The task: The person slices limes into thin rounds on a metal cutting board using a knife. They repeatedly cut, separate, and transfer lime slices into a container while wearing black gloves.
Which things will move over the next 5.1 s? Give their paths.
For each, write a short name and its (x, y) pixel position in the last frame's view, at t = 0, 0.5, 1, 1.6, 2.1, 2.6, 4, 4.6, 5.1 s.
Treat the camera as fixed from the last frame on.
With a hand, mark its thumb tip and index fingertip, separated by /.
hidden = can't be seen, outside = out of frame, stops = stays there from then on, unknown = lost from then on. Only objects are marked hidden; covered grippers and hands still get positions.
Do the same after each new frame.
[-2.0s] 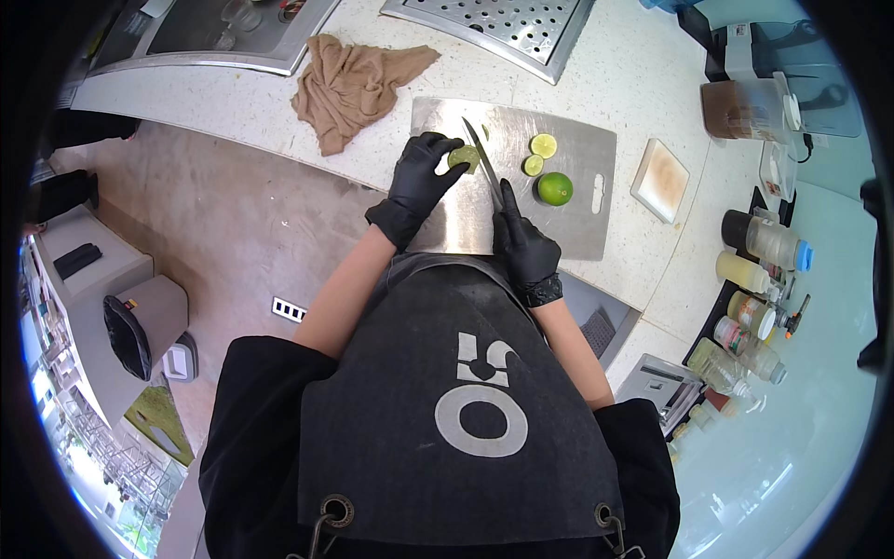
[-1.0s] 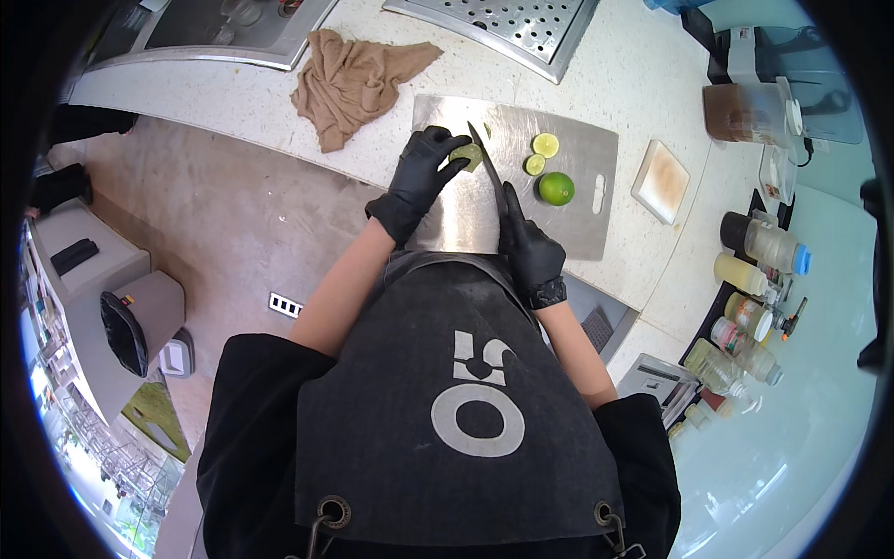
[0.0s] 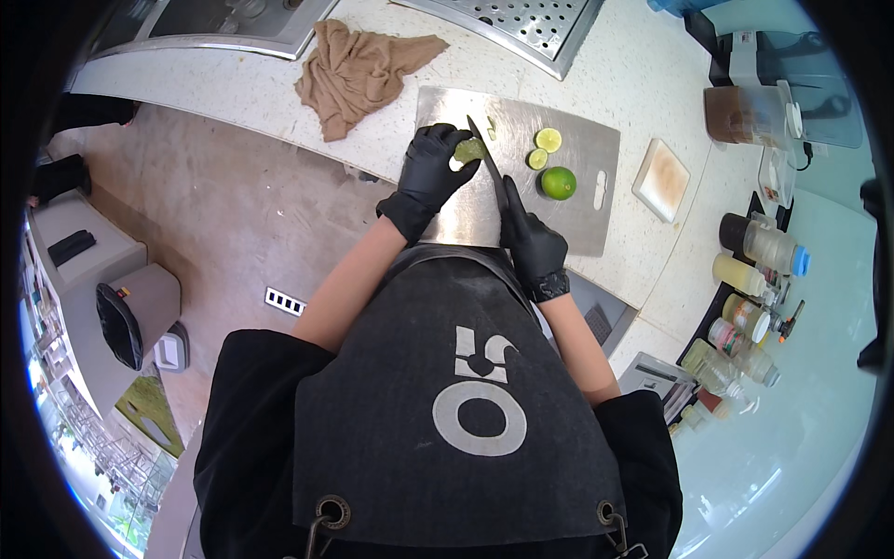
kitchen knife with black handle: (492, 165) (490, 155) (483, 152) (490, 149) (479, 145) (485, 147) (474, 132) (490, 138) (488, 143)
right hand: (509, 217)/(506, 179) (506, 210)/(507, 176) (503, 207)/(500, 170) (504, 204)/(507, 169) (498, 198)/(497, 159) (497, 199)/(502, 163) (486, 182)/(488, 140) (498, 191)/(506, 153) (495, 195)/(503, 157)

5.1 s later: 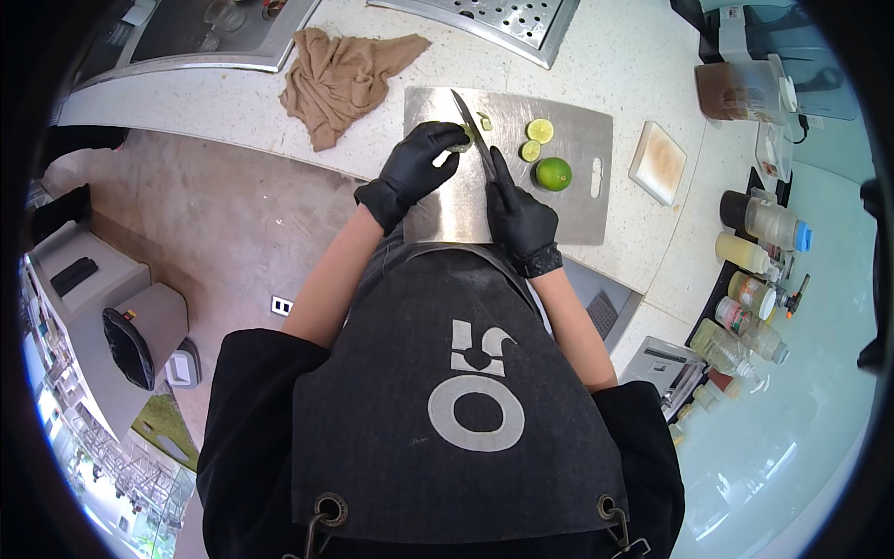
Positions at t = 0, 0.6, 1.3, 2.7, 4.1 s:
kitchen knife with black handle: (479, 138) (479, 144) (488, 138) (529, 181) (498, 200)
peeled lime piece: (460, 138) (460, 140) (446, 137) (433, 122) (433, 122)
lime peel scraps: (485, 122) (485, 122) (485, 122) (496, 141) (620, 228)
left hand: (455, 155)/(467, 139) (454, 155)/(466, 139) (441, 152)/(451, 135) (493, 158)/(497, 148) (613, 235)/(617, 225)
right hand: (491, 190)/(496, 151) (495, 198)/(498, 156) (502, 189)/(502, 150) (530, 235)/(553, 209) (655, 315)/(655, 306)

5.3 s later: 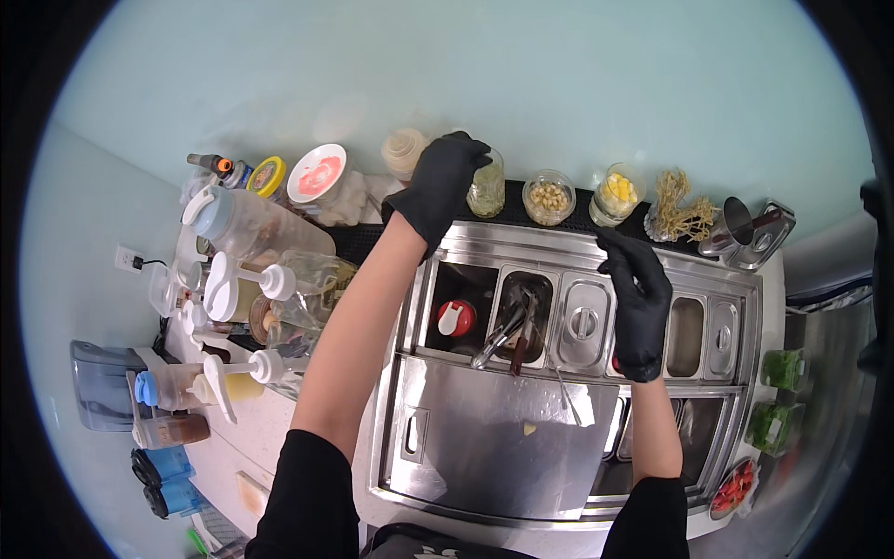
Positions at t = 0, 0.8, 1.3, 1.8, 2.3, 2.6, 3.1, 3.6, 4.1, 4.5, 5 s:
cut lime piece with rind: outside outside outside (292, 556) outside stops
left hand: (485, 164)/(485, 153) (436, 532)/(435, 514) outside (293, 551)/(291, 549) outside stops
right hand: (610, 256)/(607, 231) (417, 502)/(406, 502) outside outside outside/(325, 555) outside outside outside outside outside outside

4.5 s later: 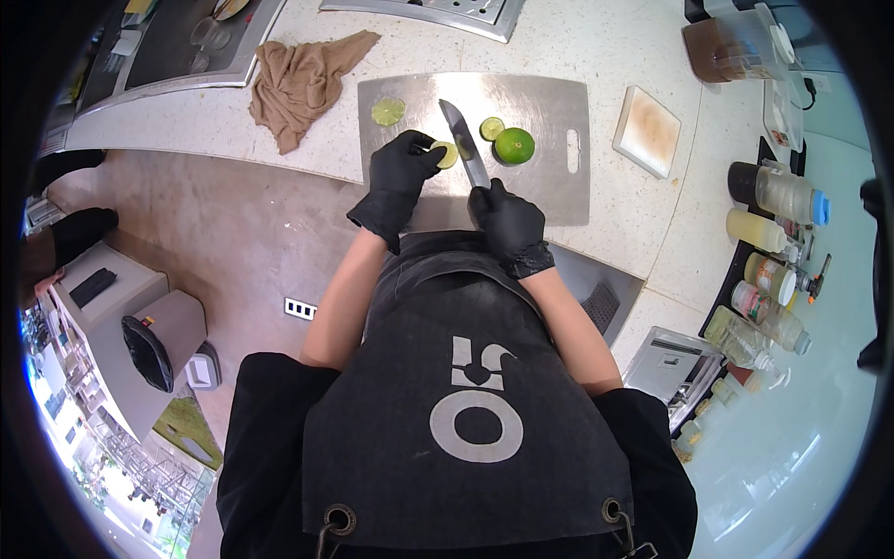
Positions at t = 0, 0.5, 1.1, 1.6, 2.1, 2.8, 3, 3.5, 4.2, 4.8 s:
kitchen knife with black handle: (467, 147) (460, 141) (460, 137) (463, 141) (462, 142) (454, 131) (460, 153) stops
cut lime piece with rind: (444, 154) (443, 154) (440, 152) (436, 136) (435, 133) (435, 134) (435, 134) (436, 134) (434, 137) (440, 151)
left hand: (442, 150)/(433, 148) (442, 150)/(435, 145) (445, 154)/(436, 147) (435, 135)/(427, 133) (438, 130)/(428, 129) (439, 130)/(431, 128) (438, 130)/(428, 131) (438, 130)/(426, 138) (438, 133)/(427, 135) (440, 140)/(427, 149)
right hand: (476, 195)/(489, 199) (469, 186)/(483, 190) (468, 179)/(481, 184) (471, 188)/(485, 191) (473, 188)/(486, 191) (461, 175)/(477, 178) (471, 197)/(484, 201) (470, 193)/(483, 194) (471, 202)/(486, 206) (469, 201)/(484, 198)

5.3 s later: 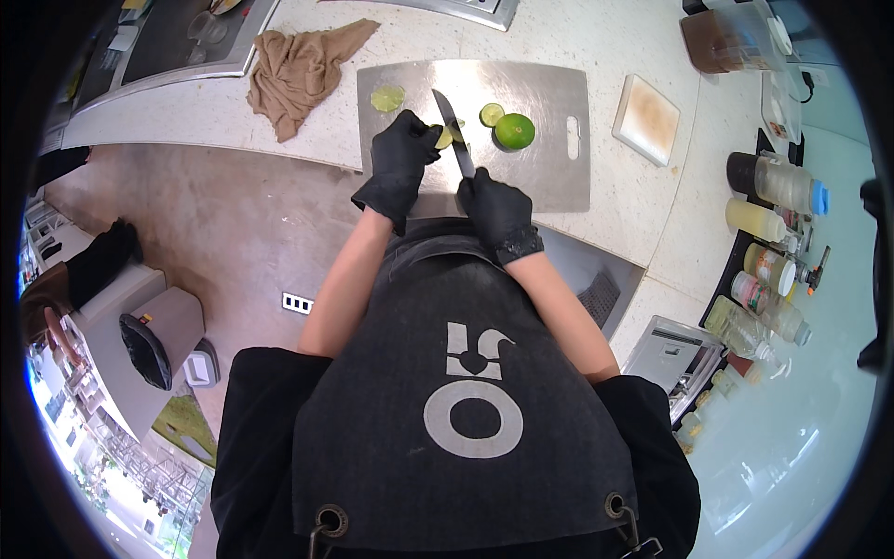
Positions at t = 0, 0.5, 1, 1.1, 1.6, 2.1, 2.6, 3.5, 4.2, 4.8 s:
kitchen knife with black handle: (458, 138) (459, 143) (462, 138) (460, 138) (455, 133) (460, 130) (461, 140) (458, 140) (399, 169) (372, 201)
cut lime piece with rind: (440, 137) (442, 150) (439, 141) (439, 141) (438, 138) (437, 150) (440, 146) (434, 145) (411, 141) (408, 161)
left hand: (439, 130)/(430, 138) (447, 150)/(438, 137) (437, 137)/(429, 141) (439, 137)/(428, 141) (438, 137)/(430, 140) (438, 149)/(433, 138) (442, 144)/(432, 137) (434, 142)/(431, 133) (400, 143)/(394, 119) (403, 184)/(395, 141)
right hand: (467, 186)/(479, 188) (468, 189)/(483, 192) (467, 185)/(483, 187) (466, 187)/(482, 187) (462, 181)/(477, 182) (466, 173)/(478, 179) (467, 190)/(482, 190) (466, 186)/(481, 191) (462, 229)/(463, 148) (438, 250)/(431, 166)

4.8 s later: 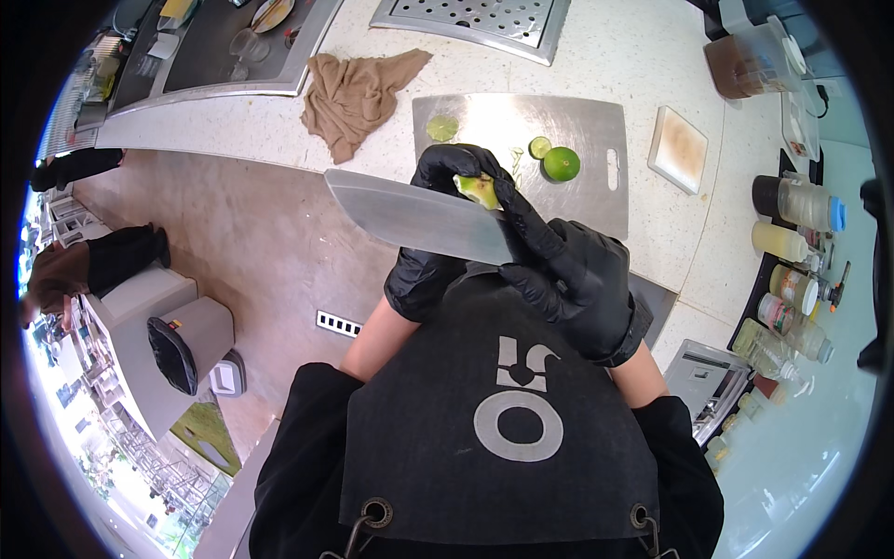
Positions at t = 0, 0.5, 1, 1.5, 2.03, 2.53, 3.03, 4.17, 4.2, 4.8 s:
kitchen knife with black handle: (447, 226) (446, 213) (440, 202) (441, 196) (441, 204) (435, 129) (496, 111) (558, 77) (549, 77) (543, 88)
cut lime piece with rind: (478, 191) (466, 180) (474, 181) (482, 180) (497, 190) (483, 149) (461, 155) (494, 160) (496, 167) (494, 167)
left hand: (475, 212)/(465, 172) (464, 194)/(451, 158) (466, 192)/(458, 161) (474, 183)/(478, 164) (483, 184)/(498, 166) (466, 148)/(471, 130) (463, 154)/(456, 133) (485, 164)/(496, 138) (490, 169)/(502, 145) (499, 179)/(490, 147)
right hand: (504, 273)/(503, 198) (504, 266)/(499, 195) (503, 256)/(501, 182) (502, 244)/(497, 178) (510, 251)/(505, 183) (478, 203)/(491, 136) (535, 148)/(482, 159) (522, 167)/(541, 101) (519, 170)/(540, 100) (514, 153)/(493, 123)

